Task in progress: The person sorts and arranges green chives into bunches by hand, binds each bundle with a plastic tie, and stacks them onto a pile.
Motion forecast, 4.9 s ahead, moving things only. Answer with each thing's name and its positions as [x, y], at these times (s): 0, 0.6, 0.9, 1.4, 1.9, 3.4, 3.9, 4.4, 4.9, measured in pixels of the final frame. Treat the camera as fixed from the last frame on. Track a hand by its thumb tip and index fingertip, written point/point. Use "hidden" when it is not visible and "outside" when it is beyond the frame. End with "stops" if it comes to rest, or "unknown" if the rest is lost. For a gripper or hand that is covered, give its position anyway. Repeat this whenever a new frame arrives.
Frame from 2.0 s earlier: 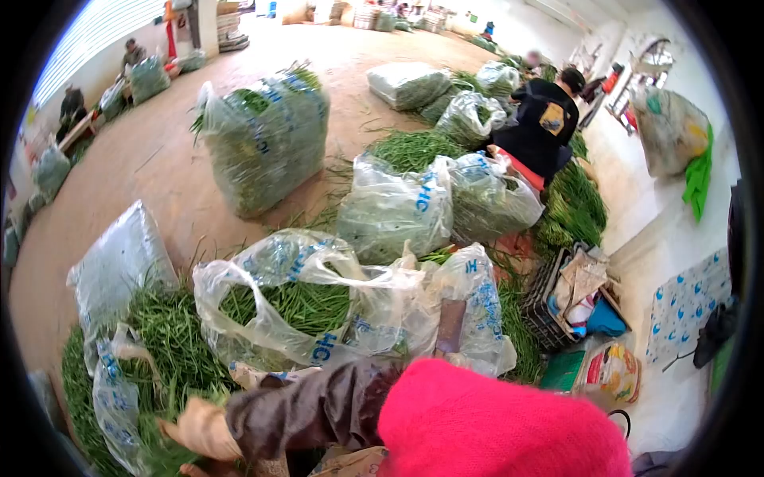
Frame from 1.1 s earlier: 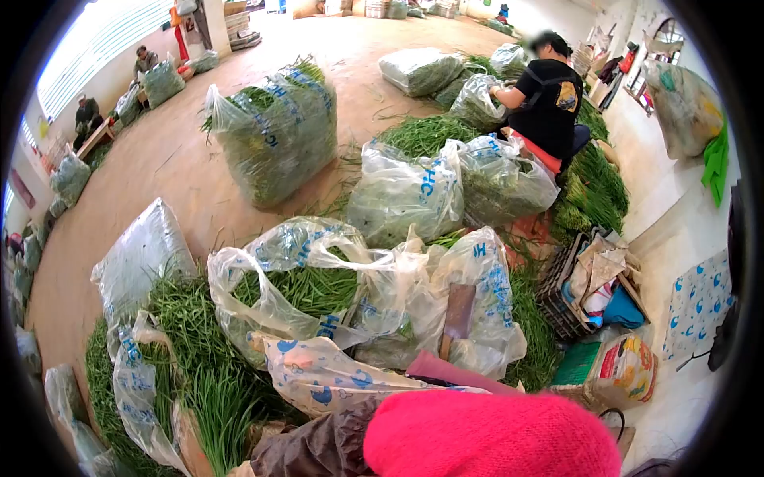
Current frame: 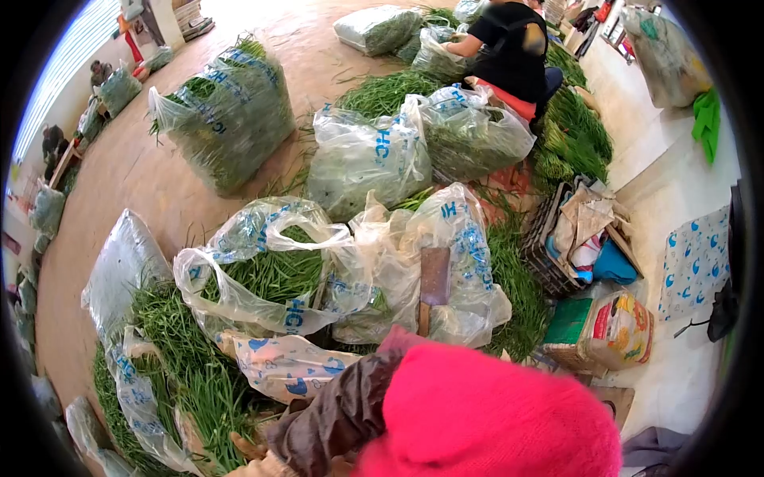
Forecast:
small bunch of green chives: hidden [231, 463] [257, 451] [288, 459] outside outside outside outside outside

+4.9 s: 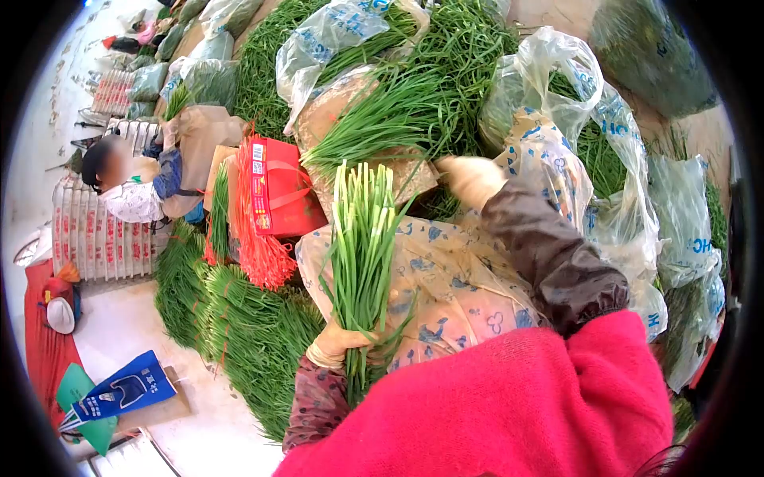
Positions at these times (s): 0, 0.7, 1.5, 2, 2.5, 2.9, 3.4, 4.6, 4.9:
small bunch of green chives: [362, 262] [391, 270] [396, 271] [393, 272] [395, 294] [393, 280] [375, 290] [406, 278] [404, 279]
left hand: [376, 341]/[385, 291] [398, 340]/[388, 287] [404, 338]/[387, 276] [406, 335]/[383, 286] [347, 345]/[358, 293] [404, 277]/[410, 249] [379, 264]/[385, 250] [423, 299]/[421, 276] [424, 294]/[414, 265]
right hand: [454, 184]/[449, 172] [415, 237]/[423, 236] [417, 245]/[414, 227] [412, 242]/[409, 229] [417, 275]/[390, 256] [405, 270]/[390, 239] [432, 270]/[416, 241] [467, 151]/[470, 136] [408, 247]/[406, 222]

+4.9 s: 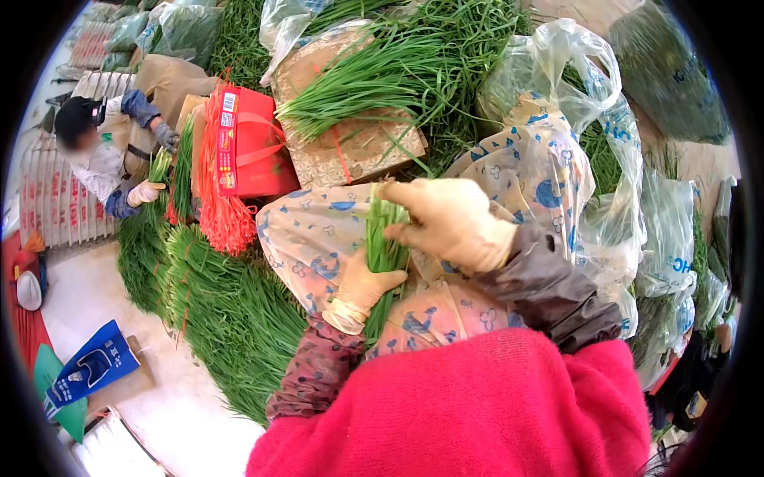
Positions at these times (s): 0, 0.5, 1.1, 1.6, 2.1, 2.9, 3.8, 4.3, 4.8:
small bunch of green chives: [384, 256] [401, 258] [394, 269] [399, 271] [405, 270] [404, 272] [401, 284] [372, 147] [313, 214]
left hand: [406, 275]/[396, 241] [413, 284]/[401, 242] [372, 253]/[399, 243] [376, 259]/[403, 252] [372, 259]/[403, 254] [349, 259]/[392, 245] [392, 268]/[420, 270] [371, 270]/[290, 189] [340, 216]/[287, 161]
right hand: [397, 224]/[397, 195] [466, 139]/[466, 115] [430, 218]/[418, 197] [403, 231]/[390, 192] [430, 146]/[426, 142] [424, 185]/[422, 179] [391, 245]/[379, 209] [332, 132]/[308, 87] [343, 284]/[330, 139]

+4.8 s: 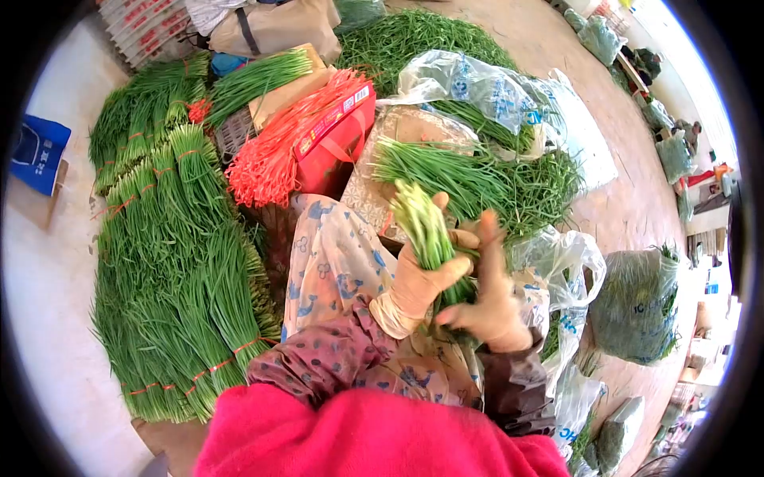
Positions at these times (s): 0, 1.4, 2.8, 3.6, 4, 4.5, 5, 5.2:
small bunch of green chives: [437, 250] [427, 166] hidden hidden hidden hidden hidden hidden
left hand: [467, 269]/[445, 202] [411, 176]/[404, 187] [388, 262]/[386, 279] [403, 270]/[406, 290] [446, 282]/[454, 267] [388, 227]/[368, 231] [407, 201]/[403, 216] [401, 217]/[396, 215]
right hand: [439, 313]/[491, 221] [431, 186]/[431, 151] [435, 185]/[436, 145] [450, 285]/[430, 262] [550, 182]/[545, 172] [435, 154]/[430, 146] [477, 180]/[476, 178] [470, 218]/[474, 224]

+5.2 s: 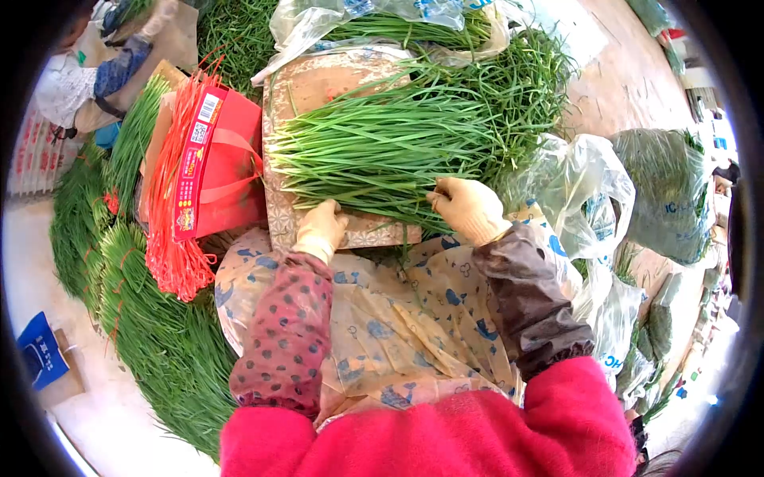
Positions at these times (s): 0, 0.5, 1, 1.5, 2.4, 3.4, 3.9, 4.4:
large bundle of green chives: [372, 149] [372, 149] [372, 149] [372, 149] [372, 149] [372, 149] [366, 121] [341, 137]
left hand: [343, 218]/[337, 215] [342, 231]/[337, 222] [367, 208]/[375, 219] [346, 204]/[359, 221] [252, 262]/[271, 269] [248, 236]/[263, 237] [345, 225]/[358, 192] [345, 220]/[358, 184]
right hand: [429, 195]/[440, 194] [421, 211]/[420, 195] [410, 226]/[408, 216] [371, 189]/[343, 145] [364, 175]/[342, 147] [368, 173]/[343, 147] [380, 179]/[346, 147] [336, 101]/[313, 98]

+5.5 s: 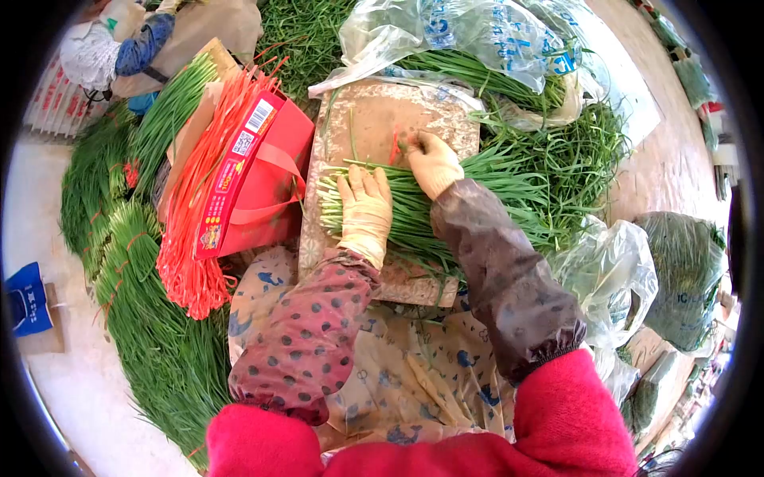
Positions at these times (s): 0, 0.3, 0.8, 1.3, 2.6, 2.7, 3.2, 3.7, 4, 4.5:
large bundle of green chives: [420, 205] [415, 201] [424, 206] [420, 212] [433, 199] [432, 199] [433, 199] [427, 203] [436, 199] [426, 199]
red plastic tie: [395, 148] [380, 152] [389, 177] [379, 216] [394, 192] [396, 187] [395, 187] [395, 190] [405, 196] [401, 167]
left hand: [374, 197]/[376, 167] [369, 202]/[373, 167] [368, 203]/[370, 162] [368, 297]/[352, 282] [402, 219]/[405, 221] [404, 203]/[406, 208] [400, 194]/[399, 197] [400, 200]/[397, 201] [408, 207]/[403, 156] [399, 202]/[401, 184]
right hand: [408, 147]/[410, 139] [391, 148]/[392, 133] [399, 182]/[398, 170] [404, 177]/[400, 171] [400, 176]/[402, 168] [398, 175]/[401, 169] [403, 187]/[398, 177] [397, 190]/[394, 181] [404, 177]/[404, 170] [399, 174]/[401, 153]

